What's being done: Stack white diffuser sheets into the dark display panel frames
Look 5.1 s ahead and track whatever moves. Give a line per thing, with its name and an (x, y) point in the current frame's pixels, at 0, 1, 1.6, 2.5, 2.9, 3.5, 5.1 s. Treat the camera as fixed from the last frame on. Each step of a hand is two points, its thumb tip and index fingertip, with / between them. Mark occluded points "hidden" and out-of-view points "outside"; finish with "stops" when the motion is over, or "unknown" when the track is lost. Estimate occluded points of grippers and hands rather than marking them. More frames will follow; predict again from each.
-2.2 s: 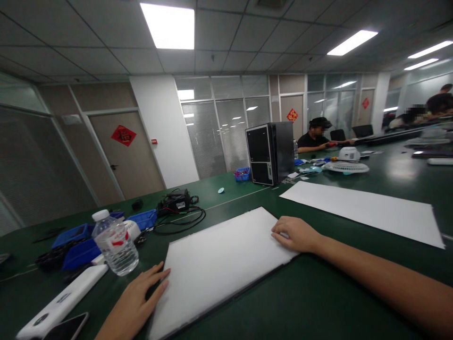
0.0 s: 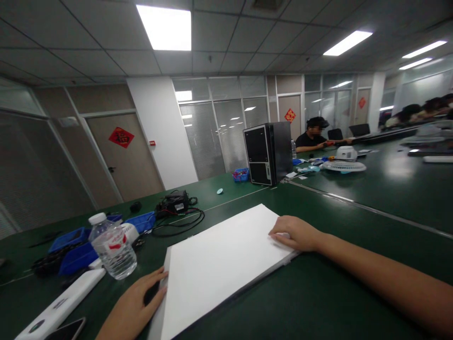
dark display panel frame: (225, 269) (225, 269) (225, 269) (225, 269) (225, 269) (227, 261) (220, 250)
opaque white sheet: (226, 260) (223, 263) (224, 264) (225, 264) (224, 265) (227, 255) (218, 245)
left hand: (164, 286)/(167, 274) (164, 288)/(167, 275) (164, 285)/(166, 273) (164, 285)/(166, 272) (164, 287)/(165, 271) (166, 289)/(167, 271) (150, 291)/(162, 268)
right hand: (275, 238)/(271, 238) (278, 248)/(273, 250) (280, 225)/(276, 217) (280, 228)/(277, 218) (279, 228)/(277, 219) (292, 222)/(272, 210) (278, 241)/(267, 233)

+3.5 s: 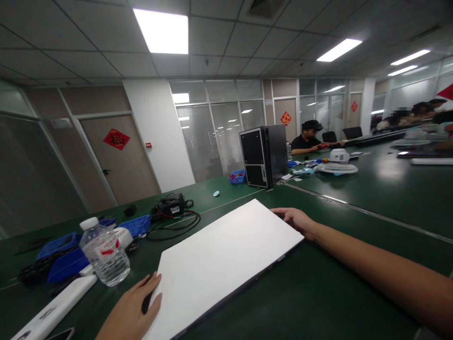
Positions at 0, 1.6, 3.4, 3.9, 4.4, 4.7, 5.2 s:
dark display panel frame: (221, 264) (212, 255) (283, 243) (211, 276) stops
opaque white sheet: (220, 259) (212, 249) (328, 200) (328, 200) (334, 200) (334, 204) (329, 208)
left hand: (159, 294)/(160, 276) (142, 298)/(155, 273) (150, 287)/(153, 273) (156, 297)/(164, 274) (161, 291)/(164, 275) (159, 290)/(164, 278) (154, 292)/(159, 280)
right hand: (284, 224)/(266, 213) (270, 244)/(260, 236) (336, 248)/(313, 229) (274, 287)/(261, 268) (303, 206)/(313, 207) (305, 207)/(312, 207) (308, 210)/(306, 213)

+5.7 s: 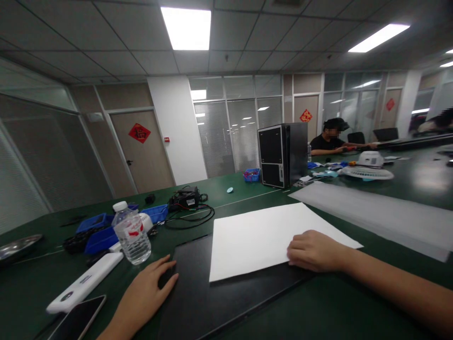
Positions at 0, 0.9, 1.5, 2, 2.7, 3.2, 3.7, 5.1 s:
opaque white sheet: (273, 238) (246, 270) (244, 268) (241, 266) stops
translucent diffuser sheet: (368, 212) (368, 212) (368, 212) (368, 212) (366, 210) (281, 243) (267, 240) (245, 268)
left hand: (176, 274)/(176, 263) (183, 275)/(179, 259) (180, 277)/(179, 259) (181, 278)/(181, 257) (181, 280)/(182, 260) (180, 279)/(181, 259) (182, 279)/(183, 259) (182, 282)/(182, 259)
right hand: (294, 262)/(293, 261) (297, 247)/(290, 245) (299, 228)/(298, 227) (317, 216)/(314, 206) (340, 216)/(338, 215) (303, 235)/(293, 231) (308, 227)/(305, 225) (320, 215)/(316, 204)

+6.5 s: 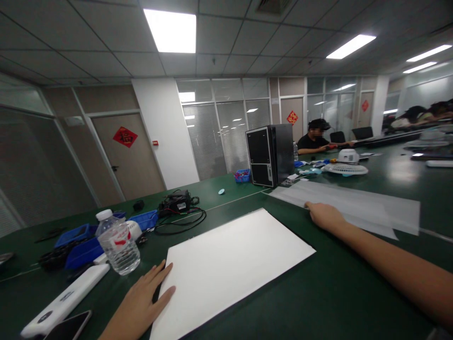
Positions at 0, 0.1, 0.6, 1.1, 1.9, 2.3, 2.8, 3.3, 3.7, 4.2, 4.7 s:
translucent diffuser sheet: (333, 206) (326, 208) (257, 229) (245, 242) (235, 259) stops
left hand: (171, 286)/(171, 265) (171, 286)/(171, 265) (171, 281)/(169, 262) (173, 280)/(172, 261) (172, 275)/(172, 261) (174, 283)/(173, 261) (173, 283)/(172, 263) (172, 284)/(173, 263) (175, 298)/(179, 264) outside/(197, 274) (184, 337)/(198, 277)
right hand: (311, 212)/(306, 208) (307, 211)/(302, 207) (284, 258)/(267, 248) (286, 240)/(277, 233) (295, 270)/(269, 242) (294, 272)/(267, 239) (300, 271)/(272, 240) stops

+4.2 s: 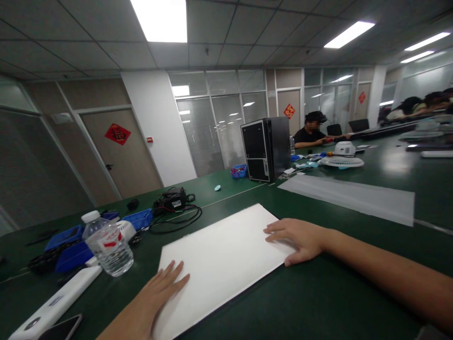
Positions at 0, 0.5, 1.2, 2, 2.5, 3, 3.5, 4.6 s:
translucent diffuser sheet: (345, 196) (345, 196) (345, 196) (345, 196) (345, 196) (345, 196) (345, 196) (336, 200)
left hand: outside/(186, 278) outside/(186, 281) outside/(187, 281) (158, 281)/(157, 262) (166, 290)/(162, 266) (167, 290)/(165, 265) (167, 293)/(166, 267) (162, 292)/(164, 268)
right hand: (292, 268)/(266, 241) (292, 269)/(267, 241) (295, 269)/(267, 236) (286, 221)/(281, 213) (297, 242)/(278, 220) (308, 254)/(280, 228) (306, 248)/(280, 226) (315, 204)/(307, 197)

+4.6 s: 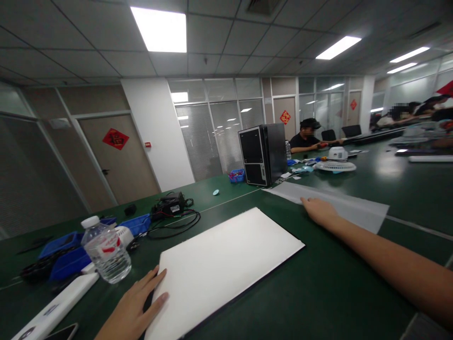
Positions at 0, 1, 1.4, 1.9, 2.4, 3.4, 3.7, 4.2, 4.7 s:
dark display panel frame: (222, 266) (222, 266) (222, 266) (222, 266) (222, 266) (222, 266) (222, 266) (222, 259) (213, 259)
translucent diffuser sheet: (327, 203) (243, 239) (222, 256) (218, 262) (220, 261) (222, 262) (222, 262) (221, 254) (211, 253)
left hand: (163, 294)/(164, 271) (166, 292)/(166, 270) (162, 290)/(164, 269) (163, 290)/(163, 269) (164, 291)/(164, 270) (164, 289)/(164, 268) (166, 291)/(164, 269) (165, 292)/(164, 270) (149, 287)/(158, 266)
right hand: (309, 207)/(301, 201) (283, 226)/(277, 221) (277, 246)/(266, 236) (276, 253)/(262, 240) (276, 252)/(261, 240) (275, 222)/(270, 214) (278, 224)/(269, 218) (281, 219)/(272, 204) (278, 218)/(276, 215)

